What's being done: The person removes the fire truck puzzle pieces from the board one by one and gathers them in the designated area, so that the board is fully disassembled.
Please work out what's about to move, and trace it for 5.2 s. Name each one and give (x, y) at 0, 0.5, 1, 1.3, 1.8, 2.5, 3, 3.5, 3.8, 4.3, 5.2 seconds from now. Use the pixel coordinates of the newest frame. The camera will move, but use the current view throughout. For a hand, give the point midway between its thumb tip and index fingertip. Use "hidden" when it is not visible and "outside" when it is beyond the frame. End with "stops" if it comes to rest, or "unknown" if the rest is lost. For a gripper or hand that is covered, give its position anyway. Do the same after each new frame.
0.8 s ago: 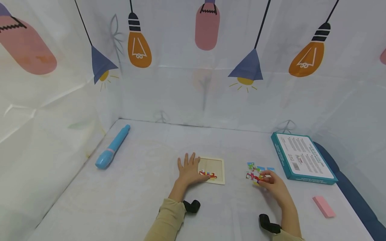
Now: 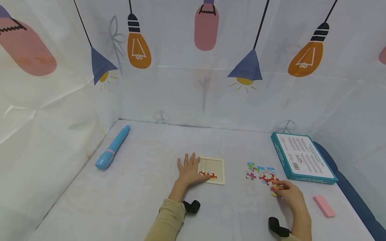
fire truck puzzle piece with blue wheel: (212, 176) (212, 176) (212, 176) (212, 176) (212, 176) (210, 176) (210, 175) (218, 173) (234, 173) (253, 182) (263, 185)
right hand: (278, 190) (270, 181) (249, 171) (237, 169) (218, 174) (212, 181) (211, 179) (220, 174) (237, 174) (256, 183) (266, 186)

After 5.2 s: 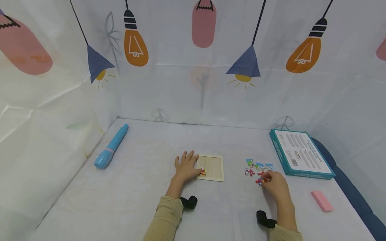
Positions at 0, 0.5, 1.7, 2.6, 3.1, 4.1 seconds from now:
red and yellow fire truck puzzle piece: (203, 173) (203, 173) (203, 172) (203, 172) (217, 169) (248, 180)
right hand: (265, 183) (244, 167) (206, 171) (203, 171) (219, 167) (250, 179)

